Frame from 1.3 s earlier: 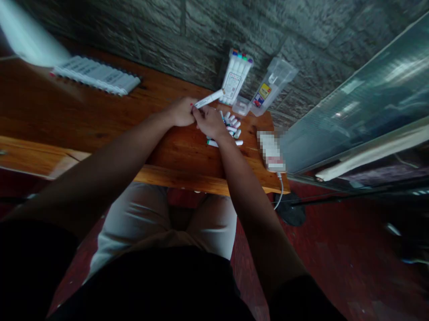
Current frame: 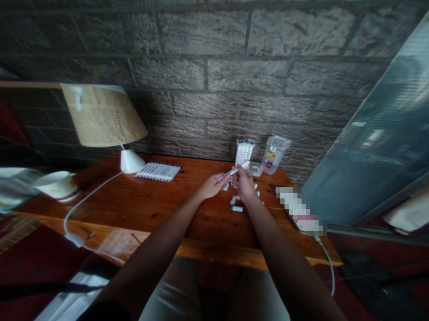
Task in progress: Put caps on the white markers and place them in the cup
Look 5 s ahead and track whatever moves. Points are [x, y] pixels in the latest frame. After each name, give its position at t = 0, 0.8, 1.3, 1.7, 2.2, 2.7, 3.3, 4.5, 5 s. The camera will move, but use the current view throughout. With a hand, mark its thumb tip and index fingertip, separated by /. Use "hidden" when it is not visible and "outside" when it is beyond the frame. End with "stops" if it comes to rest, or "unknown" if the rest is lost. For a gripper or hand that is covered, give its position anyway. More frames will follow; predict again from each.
white marker: [233, 171] [230, 171] [229, 168] [234, 164] [226, 159] [231, 158] [236, 157] [241, 162] [242, 160]
left hand: [231, 176]/[225, 186] [226, 175]/[225, 175] [224, 172]/[224, 169] [223, 168]/[224, 168] [222, 168]/[224, 166] [223, 168]/[224, 164] [221, 165]/[219, 160] [231, 176]/[237, 169] [230, 173]/[233, 166]
right hand: [237, 161]/[232, 168] [235, 166]/[232, 170] [236, 163]/[235, 167] [240, 159]/[242, 159] [226, 156]/[225, 150] [231, 156]/[230, 150] [245, 155]/[248, 152] unknown

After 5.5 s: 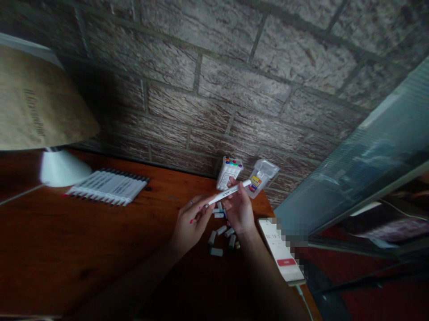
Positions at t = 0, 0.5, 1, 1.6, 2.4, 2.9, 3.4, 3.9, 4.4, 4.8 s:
white marker: [229, 192] [227, 192] [228, 191] [245, 178] [244, 148] [234, 161] hidden hidden hidden hidden
left hand: [212, 207]/[218, 197] [212, 206]/[215, 196] [208, 202]/[211, 193] [208, 200]/[208, 195] [207, 199]/[210, 203] [209, 199]/[211, 204] [209, 201]/[212, 205] [209, 202]/[212, 205] [206, 200]/[207, 199] [204, 197]/[201, 200]

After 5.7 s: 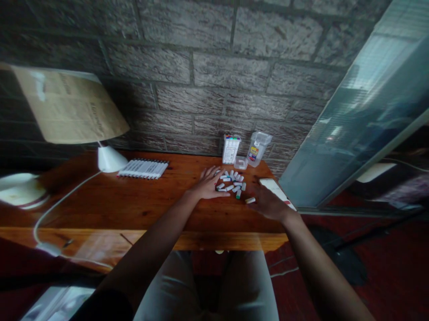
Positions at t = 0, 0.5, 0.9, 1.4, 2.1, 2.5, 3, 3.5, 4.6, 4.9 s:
white marker: [163, 169] [163, 169] [163, 169] [163, 169] [163, 169] [178, 171] [195, 172] [207, 182] [206, 176] [207, 177]
pile of marker caps: [231, 183] [223, 180] [222, 180] [221, 178] [225, 180] stops
left hand: [229, 196]/[225, 170] [221, 190]/[215, 168] [219, 187]/[215, 169] [220, 187]/[214, 170] [193, 168]/[178, 161] [182, 170]/[173, 166] [199, 174]/[194, 175] [209, 173]/[207, 180] [210, 167]/[207, 176] [210, 167]/[208, 175]
right hand: [247, 202]/[245, 194] [228, 177]/[226, 177] [224, 180]/[222, 178] [227, 181]/[223, 181] [229, 173]/[227, 175] [230, 173]/[228, 175] [229, 175]/[226, 175] [228, 174]/[225, 175] [220, 185]/[218, 184] [226, 175]/[225, 179]

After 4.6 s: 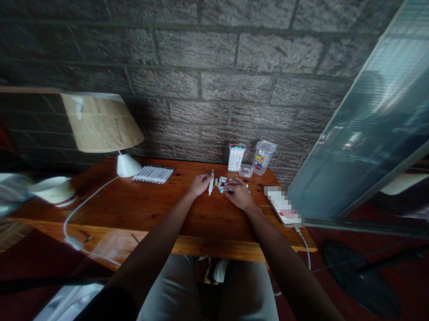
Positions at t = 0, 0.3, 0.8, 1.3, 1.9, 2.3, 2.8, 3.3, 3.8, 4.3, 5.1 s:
right hand: [224, 192]/[222, 191] [229, 183]/[229, 186] [240, 178]/[237, 179] [242, 177]/[239, 177] [240, 169]/[240, 179] [246, 178]/[244, 181] [243, 179]/[241, 181] [243, 180]/[241, 181] [242, 180]/[241, 181] [224, 185]/[224, 186] [229, 179]/[227, 174]

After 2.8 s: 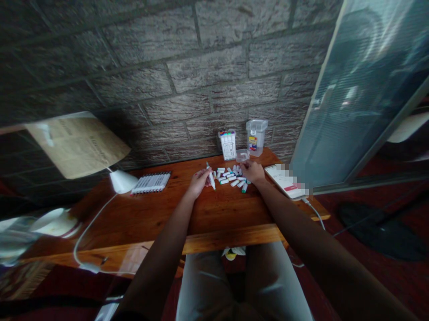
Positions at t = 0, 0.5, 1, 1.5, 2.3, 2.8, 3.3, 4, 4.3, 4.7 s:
white cap with teal end: hidden hidden hidden hidden hidden hidden [224, 176] [224, 178] [231, 167] [232, 168]
right hand: [241, 164]/[241, 166] [241, 165]/[240, 166] [241, 165]/[240, 166] [223, 175]/[224, 176] [227, 167]/[224, 163] [223, 180]/[222, 179] [223, 181]/[222, 179] [224, 181]/[222, 178] [229, 168]/[227, 165] [231, 169]/[229, 166]

